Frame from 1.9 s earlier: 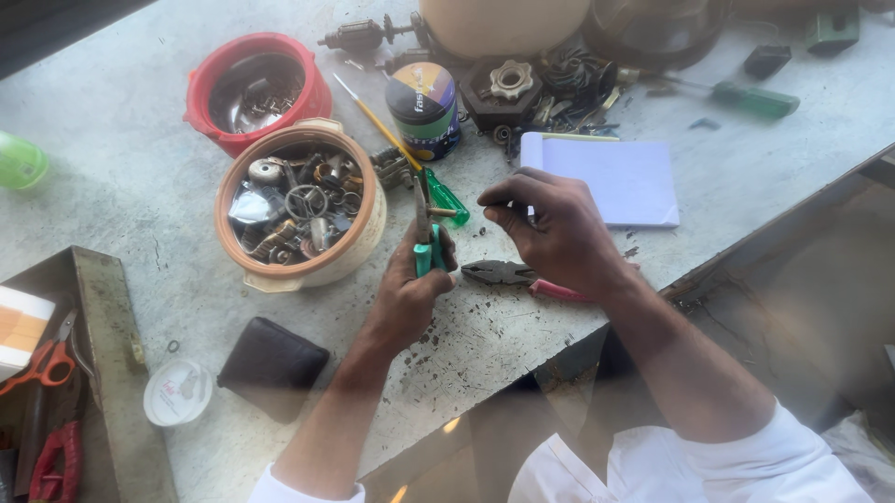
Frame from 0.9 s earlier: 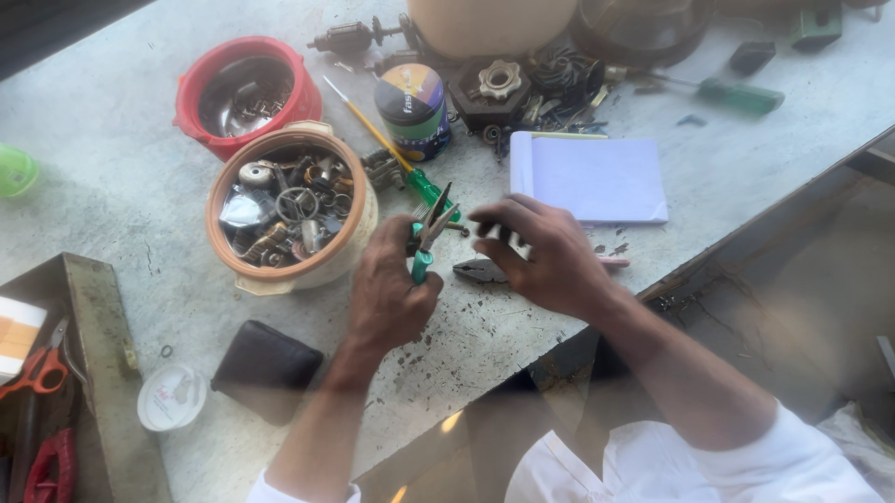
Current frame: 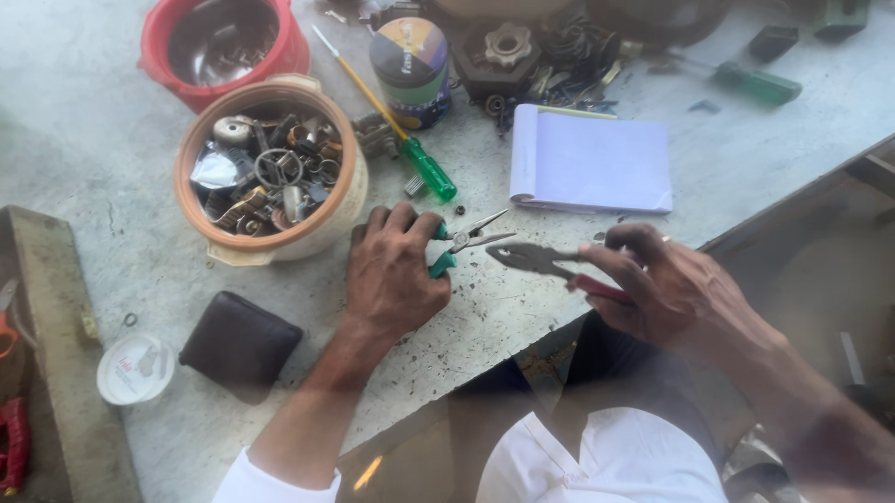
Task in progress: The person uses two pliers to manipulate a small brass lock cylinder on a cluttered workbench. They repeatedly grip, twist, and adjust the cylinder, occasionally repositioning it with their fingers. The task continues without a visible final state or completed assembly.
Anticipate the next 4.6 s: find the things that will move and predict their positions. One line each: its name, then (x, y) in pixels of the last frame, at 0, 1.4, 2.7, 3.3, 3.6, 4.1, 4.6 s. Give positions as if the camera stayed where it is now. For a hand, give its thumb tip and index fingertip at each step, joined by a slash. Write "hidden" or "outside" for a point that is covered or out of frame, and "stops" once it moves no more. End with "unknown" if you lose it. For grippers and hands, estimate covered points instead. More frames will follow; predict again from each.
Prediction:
green-handled needle-nose pliers: (459, 242) (457, 254) (432, 230) (448, 236) (444, 234) (451, 241) (446, 222)
red-handled combination pliers: (557, 265) (517, 260) (499, 247) (492, 253) stops
small brass lock cylinder: hidden (476, 243) (457, 216) (468, 223) (466, 223) (465, 230) (465, 221)
left hand: (434, 267)/(437, 229) (425, 283)/(433, 241) (442, 279)/(461, 224) (430, 287)/(446, 171) (424, 288)/(440, 169) (440, 286)/(451, 176) (414, 260)/(435, 166)
right hand: (593, 304)/(585, 250) (551, 298)/(539, 244) (507, 258)/(511, 215) (483, 228)/(479, 229) (477, 235)/(471, 232) (477, 230)/(476, 233) (479, 214)/(476, 223)

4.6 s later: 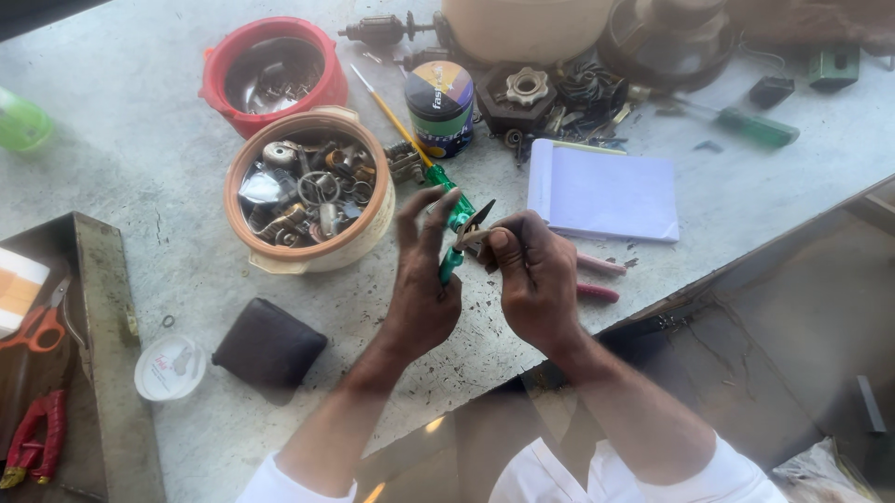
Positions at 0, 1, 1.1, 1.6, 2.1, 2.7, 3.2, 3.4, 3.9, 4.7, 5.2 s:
green-handled needle-nose pliers: (460, 242) (451, 232) (454, 231) (468, 244) (468, 242) (463, 243) (465, 248) (466, 249) (467, 246) (464, 257) (482, 291)
red-handled combination pliers: (590, 278) (590, 278) (590, 278) (590, 278) (590, 278) (590, 278) (590, 278) (590, 278) (590, 278) (577, 269) (606, 303)
small brass lock cylinder: (478, 240) (491, 225) (492, 220) (497, 217) (500, 219) (507, 231) (512, 238) (511, 239) (511, 238) (504, 251) (514, 286)
left hand: (429, 277)/(452, 190) (443, 273)/(455, 260) (444, 274)/(451, 268) (485, 265)/(485, 242) (484, 263)/(473, 243) (471, 251)/(450, 251) (454, 255)/(445, 251) (453, 256)/(446, 250) (445, 247)/(439, 221) (433, 263)/(444, 240) (441, 289)/(455, 277)
right hand: (491, 234)/(488, 242) (504, 234)/(512, 225) (509, 230)/(514, 219) (513, 231)/(515, 216) (516, 230)/(517, 217) (522, 236)/(522, 225) (523, 239)/(525, 227) (520, 251)/(526, 231) (520, 238)/(516, 229) (611, 302)/(618, 255) (613, 332)/(624, 296)

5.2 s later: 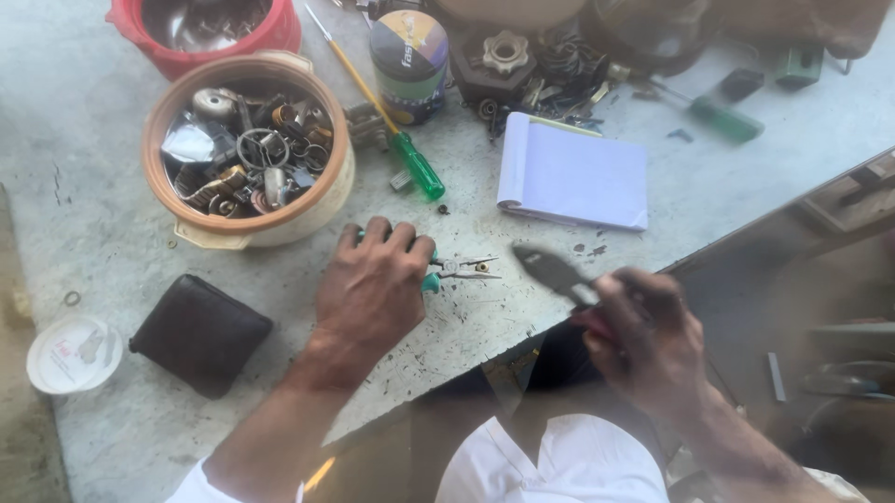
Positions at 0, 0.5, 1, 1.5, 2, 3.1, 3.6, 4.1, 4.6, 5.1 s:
green-handled needle-nose pliers: (446, 271) (451, 269) (449, 263) (452, 266) (441, 246) (454, 271) stops
red-handled combination pliers: (576, 289) (565, 289) (551, 286) (571, 276) (546, 275) (514, 254) stops
small brass lock cylinder: (480, 267) (486, 264) (484, 259) (487, 263) (479, 233) (501, 264) (497, 265) (494, 261) (493, 268) (496, 271)
left hand: (402, 267)/(418, 255) (405, 263)/(417, 255) (402, 257)/(415, 246) (405, 260)/(418, 253) (411, 262)/(418, 241) (432, 281)/(466, 221) (432, 283)/(463, 222) (434, 282)/(462, 237) (433, 270)/(453, 221) (425, 270)/(444, 234)
right hand: (577, 318)/(593, 283) (583, 328)/(587, 287) (578, 332)/(578, 283) (581, 323)/(596, 278) (566, 314)/(579, 265) (512, 273)/(516, 267) (501, 280)/(522, 268) (494, 277)/(515, 265) stops

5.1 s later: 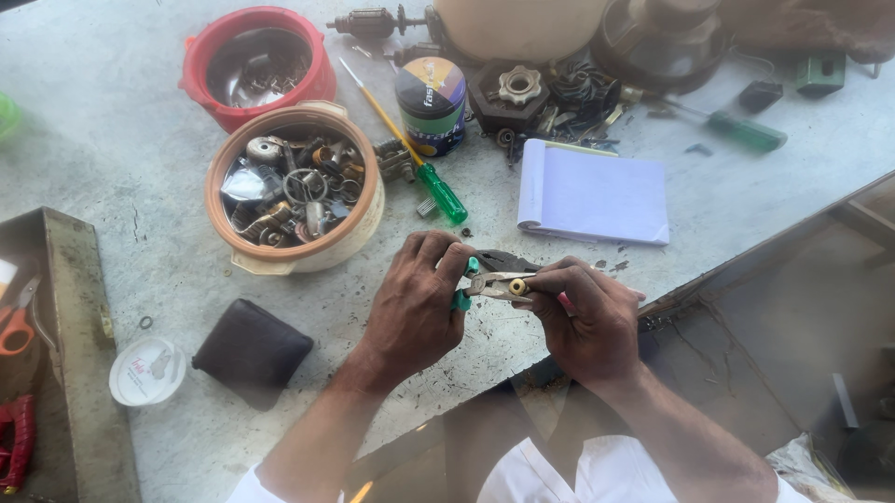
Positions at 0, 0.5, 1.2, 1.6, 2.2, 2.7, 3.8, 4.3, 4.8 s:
green-handled needle-nose pliers: (477, 285) (471, 283) (467, 278) (465, 271) (479, 286) (475, 292) (478, 296) (472, 285) (477, 292)
red-handled combination pliers: (522, 267) (522, 267) (522, 267) (543, 281) (612, 280) (586, 302) (577, 306) (550, 297) (521, 276)
small brass lock cylinder: (517, 286) (517, 278) (512, 268) (510, 256) (521, 277) (513, 284) (521, 284) (512, 260) (514, 273)
left hand: (452, 287)/(467, 254) (454, 277)/(456, 267) (444, 273)/(446, 265) (436, 273)/(438, 262) (446, 292)/(448, 279) (438, 294)/(438, 288) (442, 309)/(445, 290) (452, 308)/(455, 296) (458, 317)/(464, 303)
right hand: (520, 290)/(530, 281) (513, 290)/(523, 278) (509, 296)/(527, 258) (567, 322)/(569, 266) (648, 329)/(666, 281) (617, 346)/(629, 295) (597, 359)/(630, 315) (579, 338)/(591, 286) (513, 321)/(524, 294)

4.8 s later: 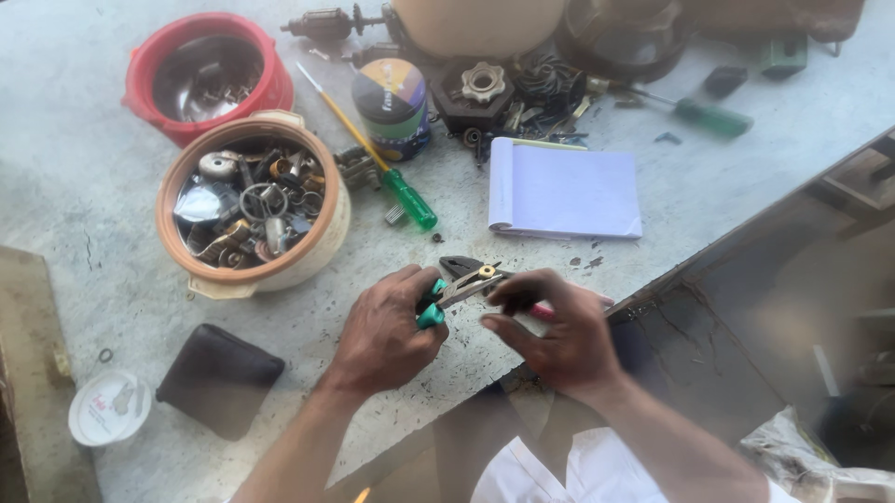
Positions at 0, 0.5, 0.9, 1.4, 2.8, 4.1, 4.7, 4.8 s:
small brass lock cylinder: (487, 271) (490, 285) (492, 284) (492, 292) (495, 297) (491, 297) (477, 281) (477, 280)
left hand: (431, 320)/(438, 305) (431, 324)/(439, 285) (429, 327)/(439, 284) (430, 327)/(442, 282) (432, 317)/(441, 274) (423, 309)/(426, 295) (405, 302)/(406, 292) (409, 303)/(406, 293)
right hand: (486, 321)/(496, 292) (497, 302)/(498, 290) (507, 293)/(507, 278) (508, 299)/(507, 291) (514, 304)/(505, 294) (505, 305)/(499, 300) (528, 334)/(531, 278) (531, 330)/(534, 279)

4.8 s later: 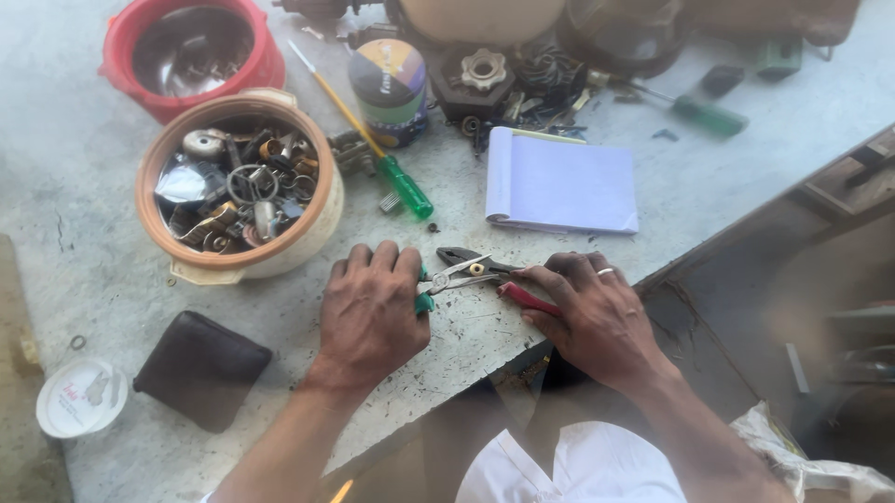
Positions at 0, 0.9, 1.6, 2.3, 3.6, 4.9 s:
red-handled combination pliers: (503, 278) (523, 289) (542, 270) (534, 277) (541, 259) (537, 278)
small brass lock cylinder: (477, 268) (470, 278) (473, 252) (474, 253) (479, 262) (474, 247)
left hand: (408, 290)/(405, 280) (409, 311)/(397, 291) (449, 293)/(411, 232) (453, 296)/(419, 246) (420, 296)/(406, 279) (417, 296)/(409, 269)
right hand: (529, 320)/(533, 269) (549, 335)/(544, 293) (563, 322)/(571, 277) (555, 326)/(559, 285) (556, 311)/(571, 264) (557, 323)/(579, 270)

